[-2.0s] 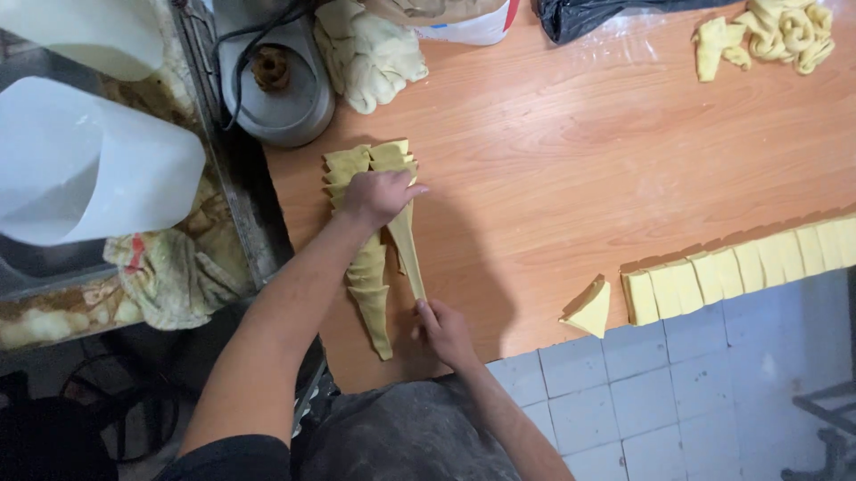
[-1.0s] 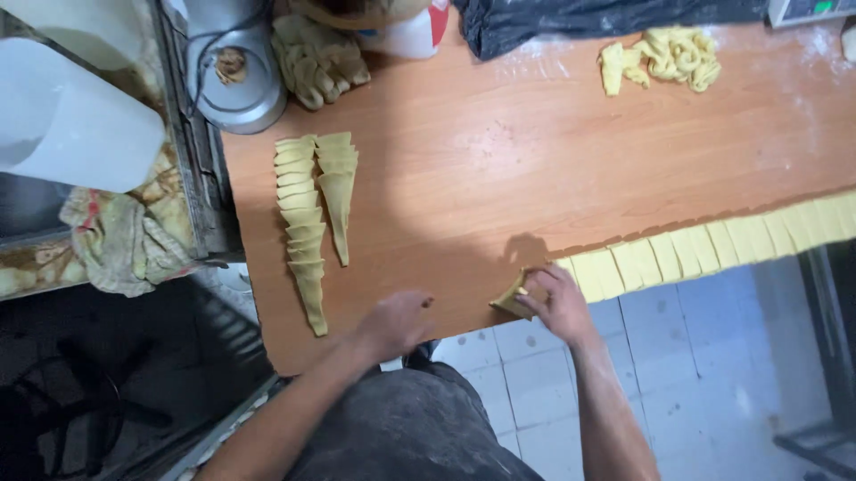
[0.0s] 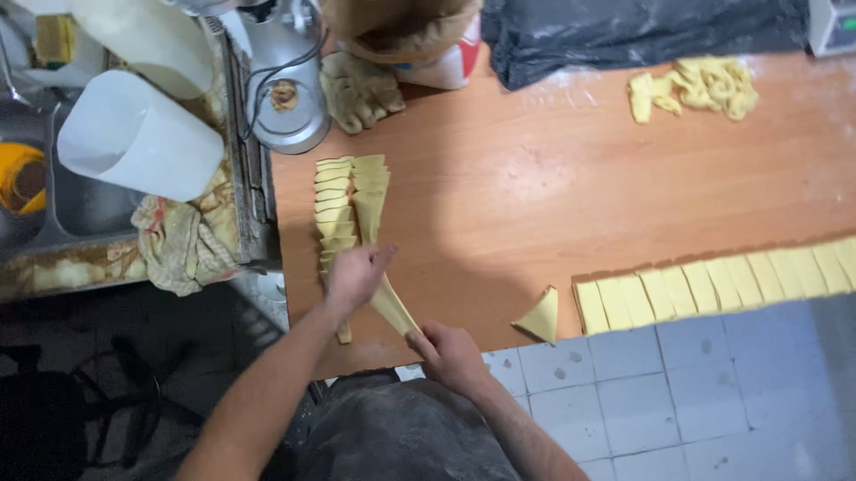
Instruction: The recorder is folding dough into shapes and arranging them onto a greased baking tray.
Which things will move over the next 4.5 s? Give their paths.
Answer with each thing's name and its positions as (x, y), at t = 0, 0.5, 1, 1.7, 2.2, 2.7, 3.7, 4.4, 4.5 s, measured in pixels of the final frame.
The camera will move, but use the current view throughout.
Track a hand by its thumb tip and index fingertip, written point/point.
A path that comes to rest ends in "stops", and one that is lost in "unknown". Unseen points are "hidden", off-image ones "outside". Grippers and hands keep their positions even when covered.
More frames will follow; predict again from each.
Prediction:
dough triangle: (391, 305) (363, 234) (362, 228) (372, 229) (372, 229) (372, 229) hidden hidden hidden
dough triangle: (540, 318) (540, 318) (540, 318) (534, 308) (492, 331) (393, 293) (372, 245) (358, 230) (358, 234)
left hand: (396, 242)/(380, 264) (392, 186)/(374, 182) (401, 182)/(385, 173) (501, 350)/(490, 312) (497, 321)/(494, 318) (396, 239)/(389, 260) (392, 213)/(394, 206) (358, 214)/(351, 199) (363, 216)/(356, 206)
right hand: (410, 335)/(413, 348) (366, 289)/(364, 304) (494, 308)/(502, 301) (545, 316)/(552, 310) (521, 307)/(494, 327) (405, 327)/(411, 339) (536, 299)/(557, 289) (366, 276)/(384, 264) (369, 275)/(383, 268)

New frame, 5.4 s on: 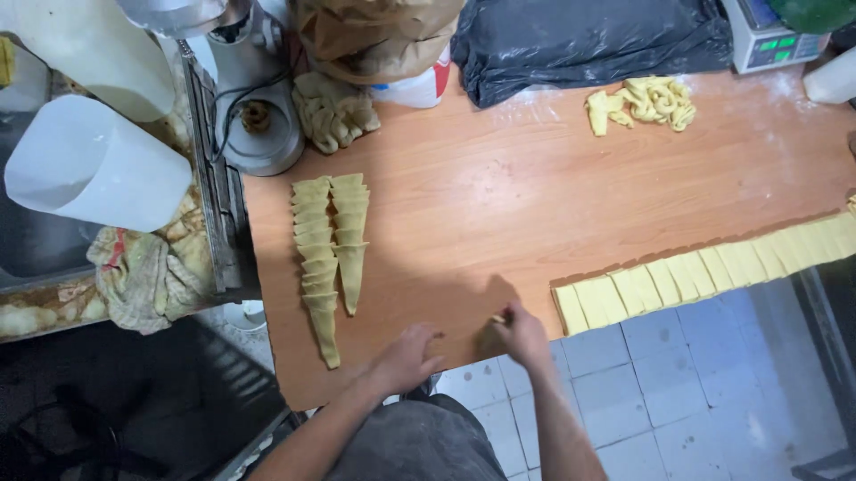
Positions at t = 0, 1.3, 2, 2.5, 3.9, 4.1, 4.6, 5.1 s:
dough triangle: (500, 319) (402, 331) (351, 300) (374, 319) (361, 303) stops
left hand: (440, 360)/(437, 334) (396, 265)/(381, 292) (374, 247)/(355, 251) (382, 285)/(373, 276) (619, 307)/(584, 291) (620, 309)/(589, 293) (626, 308)/(593, 295) (623, 309)/(601, 283)
right hand: (493, 321)/(504, 315) (434, 372)/(441, 387) (358, 357)/(366, 364) (497, 375)/(498, 373) (642, 310)/(626, 281) (633, 307)/(622, 277) (621, 298)/(612, 282) (633, 292)/(617, 275)

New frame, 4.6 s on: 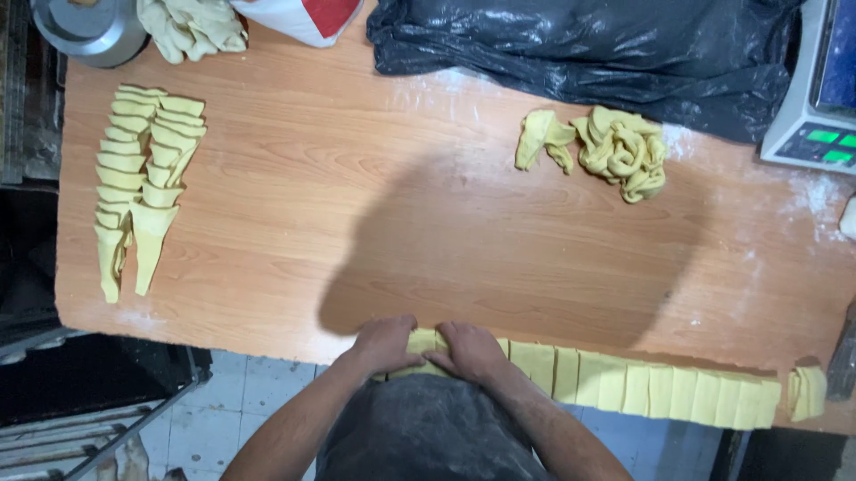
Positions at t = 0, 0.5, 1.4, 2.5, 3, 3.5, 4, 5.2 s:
wide batch of dough rectangles: (425, 347) (429, 343) (430, 169) (406, 175) stops
batch of dough rectangles: (548, 370) (548, 370) (548, 370) (531, 376) (526, 376) (515, 206) (539, 196) (539, 196)
batch of dough rectangles: (634, 387) (634, 387) (634, 387) (634, 387) (634, 387) (634, 387) (634, 387) (635, 350)
left hand: (424, 364)/(411, 333) (427, 362)/(428, 324) (435, 162)/(420, 150) (502, 378)/(504, 346) (541, 384)/(527, 361) (536, 183)/(511, 179) (568, 259)/(556, 246) (631, 356)/(621, 317)
right hand: (428, 351)/(444, 328) (434, 353)/(437, 326) (440, 154)/(441, 131) (538, 404)/(547, 359) (530, 390)/(533, 365) (517, 200)/(527, 180) (625, 279)/(632, 253) (649, 354)/(653, 336)

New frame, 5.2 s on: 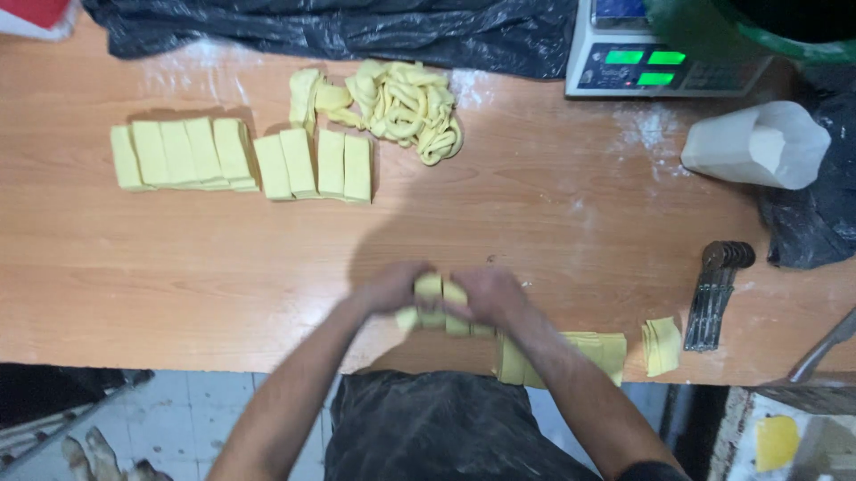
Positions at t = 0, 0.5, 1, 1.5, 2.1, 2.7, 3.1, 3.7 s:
batch of dough rectangles: (441, 302) (461, 182) (487, 173) stops
butter in plastic wrapper: hidden hidden outside outside outside (837, 284) (571, 398) (308, 470)
left hand: (434, 308)/(434, 271) (453, 193)/(440, 154) (496, 343)/(489, 312) (594, 274)/(606, 225) (620, 281)/(651, 222) (640, 281)/(650, 247) (546, 436)/(536, 375) outside/(290, 469)
right hand: (439, 302)/(454, 286) (480, 197)/(496, 159) (605, 365)/(612, 351) (789, 287)/(793, 292) outside outside/(846, 294) (587, 349)/(567, 353) (321, 457)/(320, 436)

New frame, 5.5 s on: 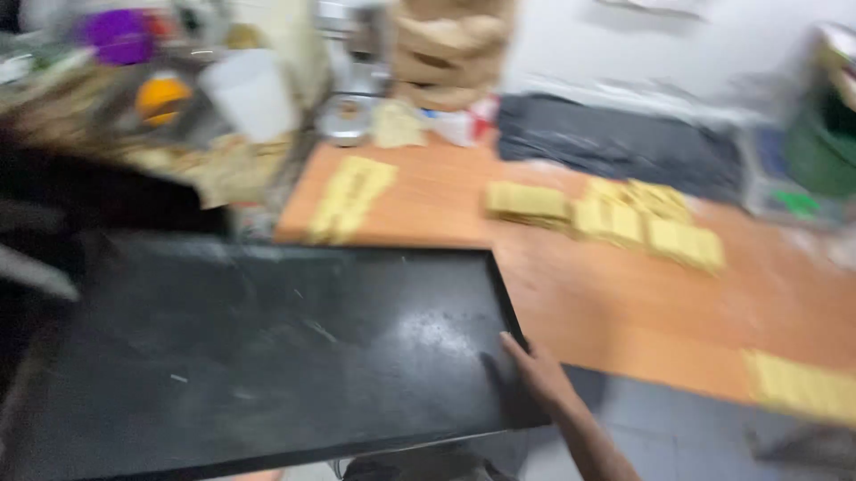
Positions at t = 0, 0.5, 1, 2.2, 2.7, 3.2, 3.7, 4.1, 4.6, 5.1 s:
butter in plastic wrapper: hidden hidden (485, 338) hidden hidden (565, 376) (604, 373) (605, 363) (577, 351) (589, 347)
black baking tray: (274, 354) (474, 326) (496, 318) (491, 339) (491, 339) (491, 339) (491, 339) (491, 339) (491, 339) (498, 351)
right hand: (509, 347)/(510, 344) (620, 370)/(628, 365) (626, 342)/(638, 325) outside (841, 165)/outside (660, 324)/(655, 310) (625, 386)/(626, 367) (629, 368)/(632, 362) (602, 364)/(604, 365) (585, 342)/(585, 335)

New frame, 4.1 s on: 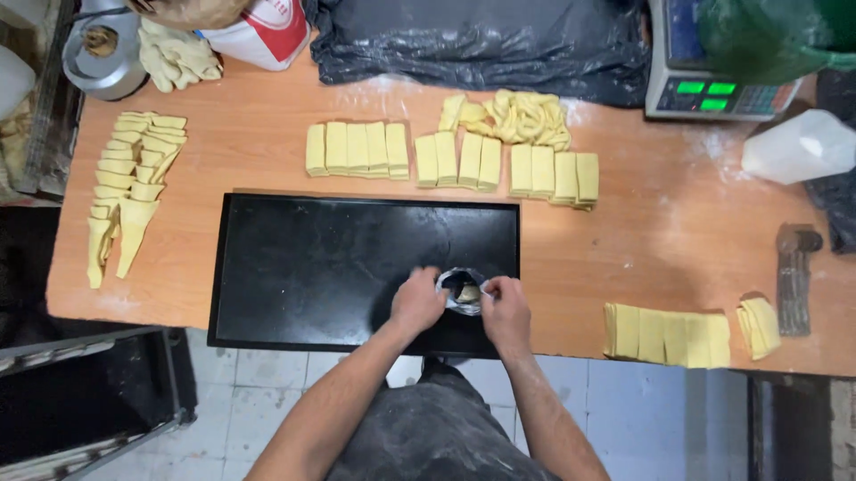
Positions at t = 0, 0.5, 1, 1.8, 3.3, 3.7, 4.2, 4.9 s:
butter in plastic wrapper: (461, 290) (437, 274) (452, 264) (433, 198) (516, 194) (392, 308) (433, 302) (424, 199)
black baking tray: (365, 274) (365, 274) (385, 273) (393, 295) (378, 278) (374, 271) (383, 280) (403, 270)
left hand: (444, 287)/(437, 273) (453, 331)/(470, 322) (235, 228)/(213, 202) (243, 229)/(221, 203) (233, 218)/(224, 195) (225, 212)/(218, 193) (230, 221)/(224, 202) (227, 214)/(219, 195)
right hand: (484, 294)/(487, 288) (460, 290)/(464, 289) (447, 265)/(450, 254) (415, 189)/(425, 186) (504, 195)/(501, 201) (392, 303)/(392, 289) (438, 299)/(445, 295) (389, 200)/(399, 198)

